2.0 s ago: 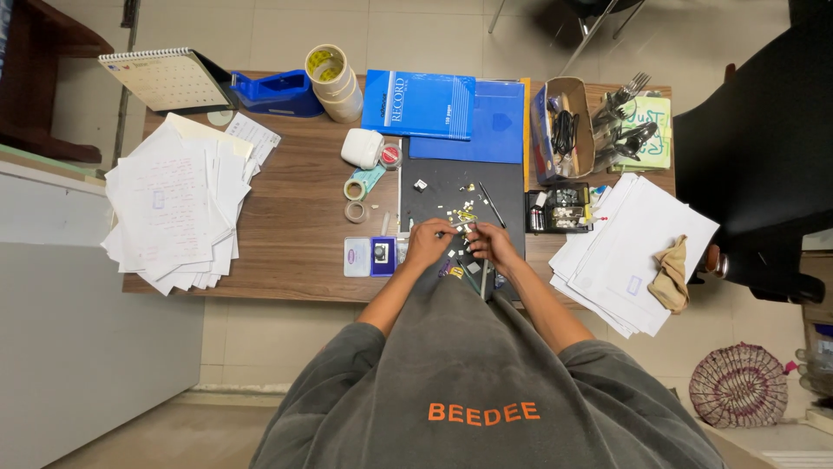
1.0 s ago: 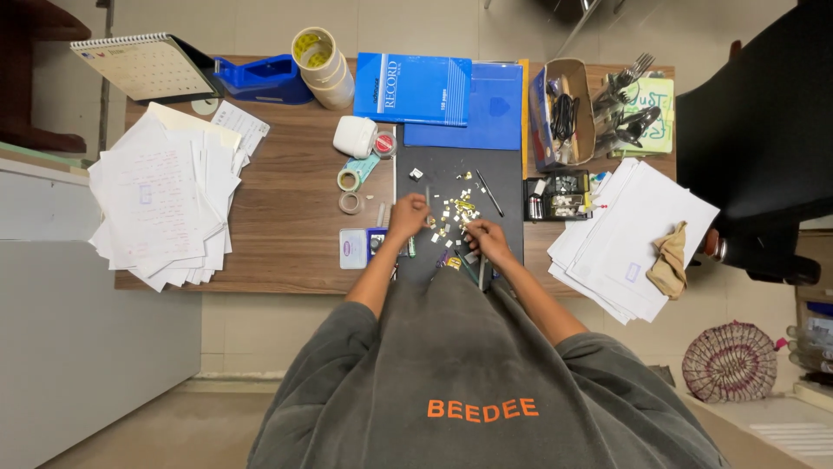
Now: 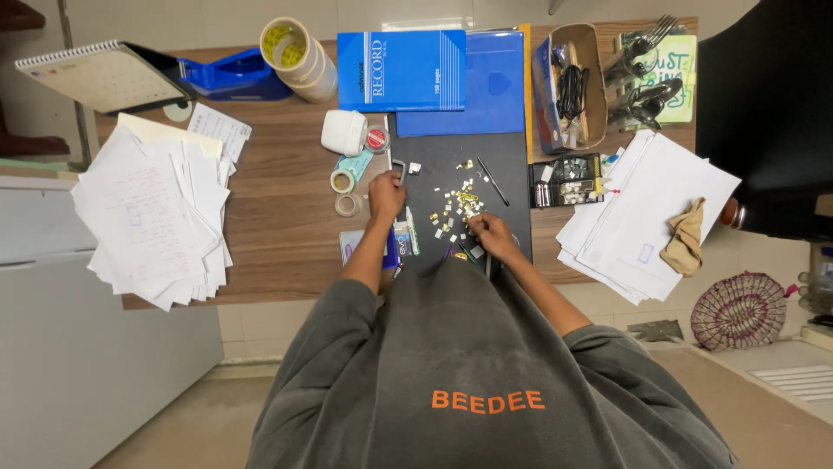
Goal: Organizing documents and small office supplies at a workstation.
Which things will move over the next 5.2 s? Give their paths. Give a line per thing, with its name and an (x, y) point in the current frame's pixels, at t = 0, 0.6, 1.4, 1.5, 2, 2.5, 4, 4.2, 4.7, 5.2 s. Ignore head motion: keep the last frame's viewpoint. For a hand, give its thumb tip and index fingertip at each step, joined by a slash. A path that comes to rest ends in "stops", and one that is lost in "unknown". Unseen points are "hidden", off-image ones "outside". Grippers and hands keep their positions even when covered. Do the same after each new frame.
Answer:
small white plug-like block: (414, 168) (414, 168) (426, 184) (421, 189) (555, 118) hidden hidden hidden hidden hidden
small blue staple box: (402, 238) (402, 238) (402, 238) (402, 238) (402, 238) (402, 238) (402, 238) (402, 238) (402, 238) (430, 244)
slim grey metal cutter: (488, 266) (488, 266) (488, 266) (488, 266) (488, 266) (488, 266) (509, 256) (532, 255) (538, 242) (544, 236)
left hand: (402, 185)/(398, 174) (489, 233)/(490, 220) (444, 196)/(433, 177) (436, 199)/(428, 183) (572, 127)/(577, 110) (480, 202)/(480, 201) (479, 273)/(478, 269) (477, 263)/(479, 257) (447, 268)/(446, 263) (439, 264)/(430, 247)
right hand: (471, 222)/(471, 225) (493, 213)/(492, 221) (581, 166)/(592, 169) (586, 186)/(598, 189) (618, 195)/(625, 198) (560, 214)/(568, 213) (508, 265)/(519, 260) (525, 262)/(540, 259) (533, 250)/(543, 246) (524, 254)/(532, 251)

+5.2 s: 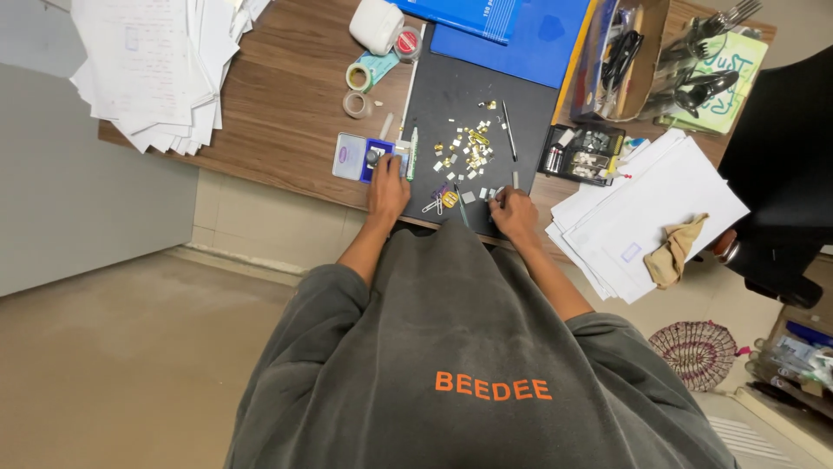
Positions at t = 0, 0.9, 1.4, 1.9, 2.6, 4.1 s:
small blue staple box: (402, 158) (412, 157) (426, 174) (415, 183) (414, 177) (401, 163)
slim grey metal cutter: (515, 184) (518, 204) stops
left hand: (403, 178)/(399, 157) (410, 176)/(412, 151) (418, 190)/(434, 161) (410, 198)/(421, 171) (410, 195)/(417, 168) (401, 180)/(406, 153)
right hand: (491, 199)/(500, 198) (450, 178)/(453, 178) (443, 178)/(446, 164) (468, 164)/(467, 161) (450, 172)/(450, 156) (423, 169)/(431, 157)

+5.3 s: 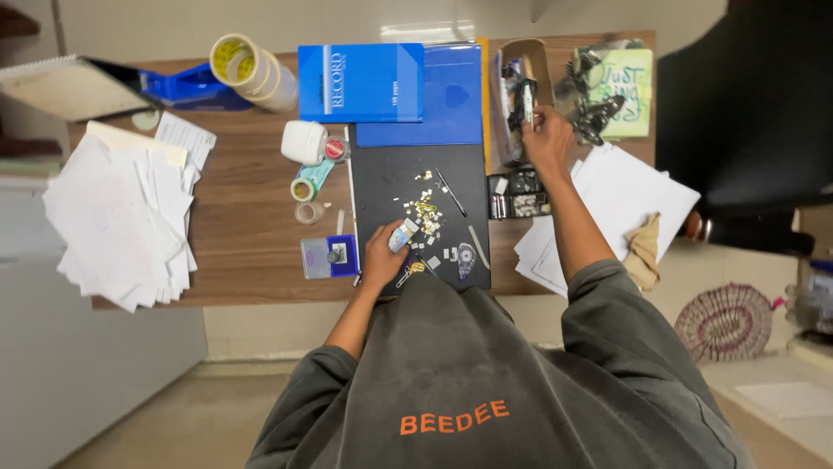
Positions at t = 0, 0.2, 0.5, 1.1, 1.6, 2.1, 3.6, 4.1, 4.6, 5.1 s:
white and green pen: (528, 104) (533, 100) (531, 121) stops
small blue staple box: (402, 234) (396, 233) (391, 226) (384, 233) (366, 243) (369, 244) (450, 240) (412, 250) (380, 248) (376, 246)
left hand: (404, 247)/(401, 220) (400, 244)/(391, 219) (396, 237)/(386, 212) (390, 250)/(382, 214) (372, 255)/(367, 218) (374, 255)/(367, 220) (457, 255)/(448, 224) (419, 263)/(410, 236) (384, 263)/(378, 234) (378, 261)/(375, 232)
right hand: (525, 122)/(535, 113) (502, 127)/(510, 119) (426, 196)/(426, 187) (405, 219)/(404, 212) (370, 234)/(374, 225) (371, 235)/(373, 231) (460, 225)/(459, 216) (455, 222)/(453, 216) (437, 221)/(441, 218) (444, 217)/(442, 213)

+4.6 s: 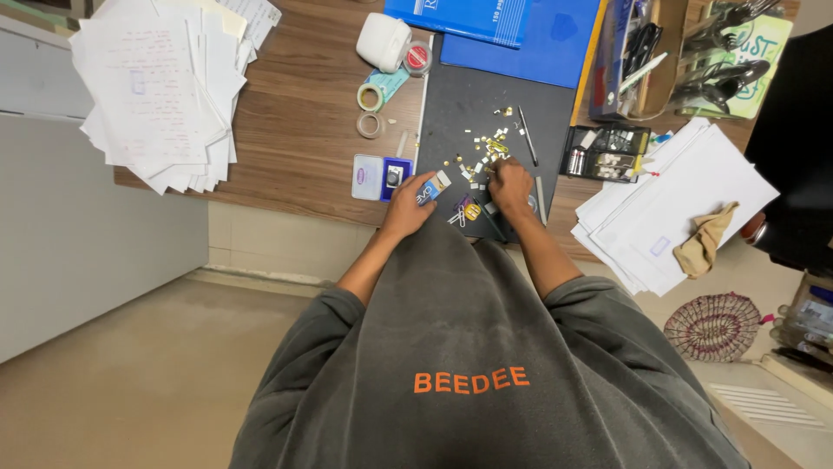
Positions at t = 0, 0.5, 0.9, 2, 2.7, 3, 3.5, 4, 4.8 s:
handful of small white and silver pieces: (485, 158) (485, 158) (485, 158) (485, 158) (485, 158) (485, 158) (485, 158) (485, 158) (474, 190)
left hand: (434, 204)/(434, 172) (427, 201)/(430, 169) (428, 200)/(432, 168) (436, 200)/(441, 169) (453, 188)/(464, 175) (459, 181)/(459, 179) (463, 170)/(468, 162) (469, 197)/(470, 186) (477, 178)/(474, 181)
right hand: (489, 172)/(493, 169) (498, 168)/(497, 164) (483, 171)/(489, 168) (490, 171)/(486, 160) (485, 171)/(487, 167) (483, 175)/(482, 165) (480, 174)/(485, 170) (486, 195)/(487, 187) (495, 182)/(495, 180)

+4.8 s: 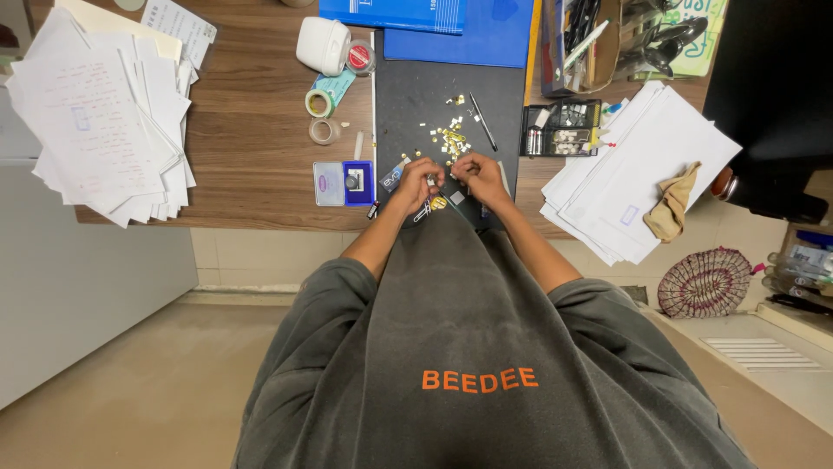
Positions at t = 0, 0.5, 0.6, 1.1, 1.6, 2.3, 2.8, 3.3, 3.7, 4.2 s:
handful of small white and silver pieces: (431, 181) (434, 182) (433, 182) (430, 182) hidden hidden (454, 174) (438, 177) (431, 170) hidden
left hand: (437, 168)/(434, 171) (439, 160)/(445, 167) (442, 161)/(437, 174) (434, 164)/(435, 170) (455, 168)/(442, 173) (451, 157)/(447, 157) (453, 156)/(452, 159) (441, 151)/(441, 162) (438, 149)/(434, 165) (433, 141)/(433, 128)
right hand: (454, 170)/(454, 168) (447, 176)/(445, 165) (460, 176)/(457, 167) (454, 178)/(454, 167) (465, 182)/(474, 159) (472, 166)/(473, 160) (464, 170)/(460, 167) (462, 156)/(461, 152) (450, 125)/(459, 114) (458, 123)/(455, 118)

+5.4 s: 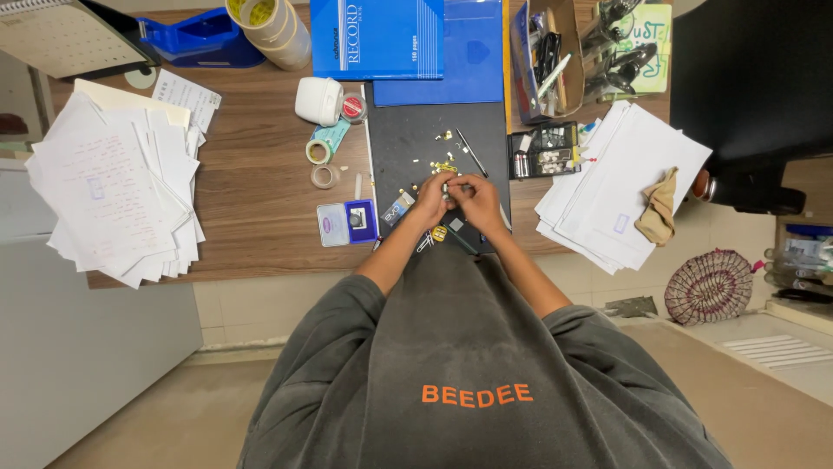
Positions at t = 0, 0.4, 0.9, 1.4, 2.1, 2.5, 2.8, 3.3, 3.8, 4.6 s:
handful of small white and silver pieces: (445, 193) (458, 195) (472, 197) (485, 197) (475, 180) (474, 172) (477, 166) (475, 165) (484, 169) (475, 165)
left hand: (449, 172)/(454, 177) (459, 177)/(469, 183) (472, 181)/(481, 179) (486, 183)/(495, 183) (472, 164)/(488, 161) (473, 157)/(484, 154) (478, 150)/(486, 148) (475, 150)/(485, 146) (479, 145)/(496, 150) (472, 151)/(485, 148)
right hand: (451, 188)/(451, 182) (466, 202)/(466, 194) (493, 203)/(492, 197) (500, 186)/(498, 181) (498, 172)/(499, 161) (505, 163)/(499, 160) (509, 156)/(507, 152) (508, 155)/(510, 153) (500, 172)/(499, 158) (513, 154)/(513, 146)

